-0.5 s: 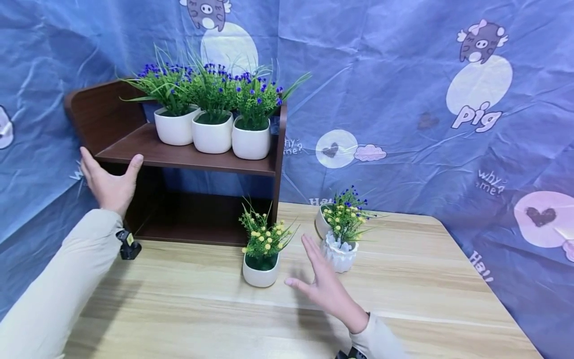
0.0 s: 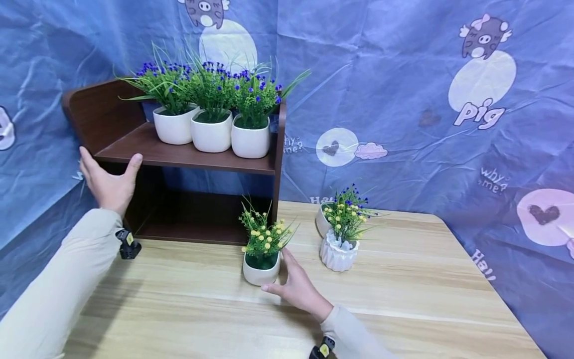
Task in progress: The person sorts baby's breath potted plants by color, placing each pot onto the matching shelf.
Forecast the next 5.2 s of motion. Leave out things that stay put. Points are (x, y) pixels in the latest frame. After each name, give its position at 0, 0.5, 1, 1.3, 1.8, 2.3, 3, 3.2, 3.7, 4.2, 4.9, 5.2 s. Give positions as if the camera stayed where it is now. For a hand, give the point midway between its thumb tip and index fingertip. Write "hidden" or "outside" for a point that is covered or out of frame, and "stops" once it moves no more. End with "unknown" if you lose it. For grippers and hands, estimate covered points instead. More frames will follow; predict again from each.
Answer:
yellow flowers in smooth white pot: (262, 257) (261, 257) (261, 258) (255, 261) (236, 263) (221, 240) (223, 226) (223, 225) (225, 219) (224, 218) (223, 218) (217, 215)
right hand: (278, 267) (269, 261) (269, 263) (263, 265) (247, 265) (234, 243) (233, 228) (234, 227) (239, 230) (237, 235) (230, 237) (225, 236)

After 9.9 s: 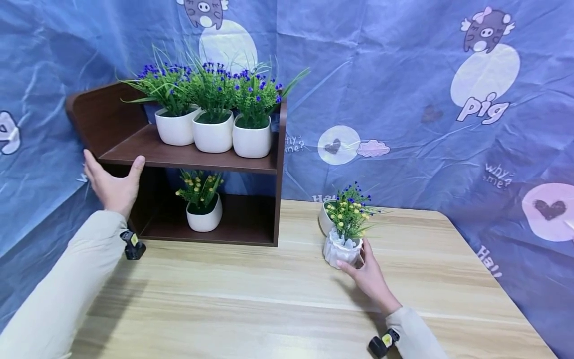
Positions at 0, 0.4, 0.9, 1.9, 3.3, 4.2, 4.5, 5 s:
yellow flowers in ribbed white pot: (343, 242) (344, 243) (344, 242) (305, 259) (242, 216) (246, 204) stops
right hand: (357, 250) (353, 251) (353, 251) (313, 267) (251, 224) (253, 210) stops

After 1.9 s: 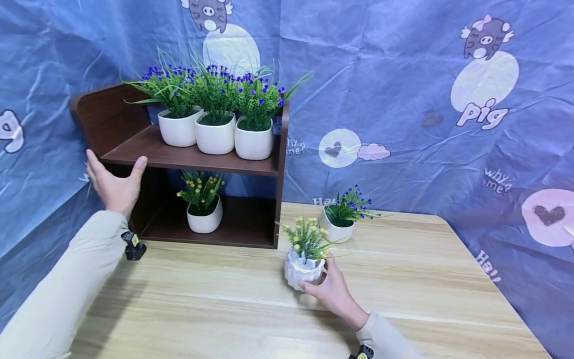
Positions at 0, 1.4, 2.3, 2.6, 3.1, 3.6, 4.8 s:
yellow flowers in ribbed white pot: (305, 261) (243, 217) (247, 205) stops
right hand: (314, 269) (252, 226) (253, 212) (254, 214) (255, 214) (255, 213) (259, 227)

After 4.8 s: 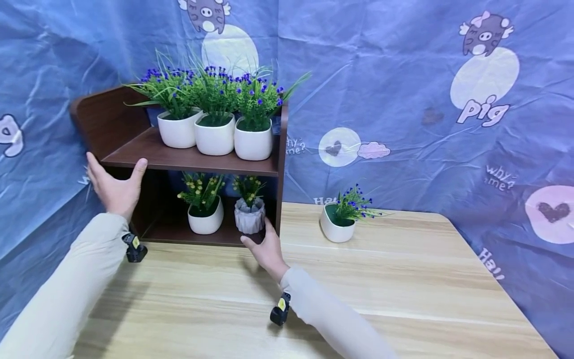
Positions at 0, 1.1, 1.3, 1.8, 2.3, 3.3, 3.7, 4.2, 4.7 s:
purple flowers in oval white pot: (340, 218) (340, 218) (341, 219) (340, 217) (341, 217) (320, 235) (304, 252) (276, 266) (248, 271)
right hand: (259, 227) (348, 236) (352, 231) (346, 224) (347, 225) (326, 244) (310, 262) (282, 276) (255, 282)

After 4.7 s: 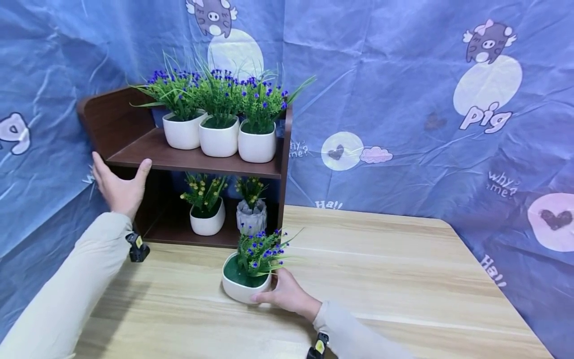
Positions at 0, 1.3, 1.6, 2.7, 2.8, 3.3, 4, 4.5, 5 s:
purple flowers in square white pot: (258, 130) (258, 130) (258, 130) (257, 128) (258, 128) (254, 127) (237, 124) (226, 124) (225, 124)
purple flowers in square white pot: (220, 124) (220, 124) (220, 124) (220, 124) (220, 124) (214, 123) (198, 120) (189, 119) (187, 119)
purple flowers in square white pot: (184, 117) (184, 117) (184, 117) (184, 117) (184, 117) (178, 116) (161, 114) (150, 114) (148, 114)
right hand: (256, 284) (306, 249) (295, 208) (264, 132) (264, 131) (260, 131) (247, 134) (238, 142) (237, 145)

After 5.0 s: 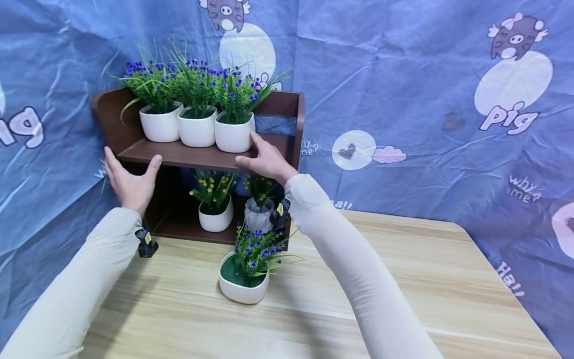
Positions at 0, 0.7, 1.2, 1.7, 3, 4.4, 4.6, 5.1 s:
purple flowers in oval white pot: (246, 272) (246, 272) (246, 272) (246, 272) (244, 273) (257, 203) (262, 175) (271, 155)
right hand: (247, 141) (254, 155) (285, 204) (309, 257) (255, 282) (266, 217) (269, 192) (276, 167)

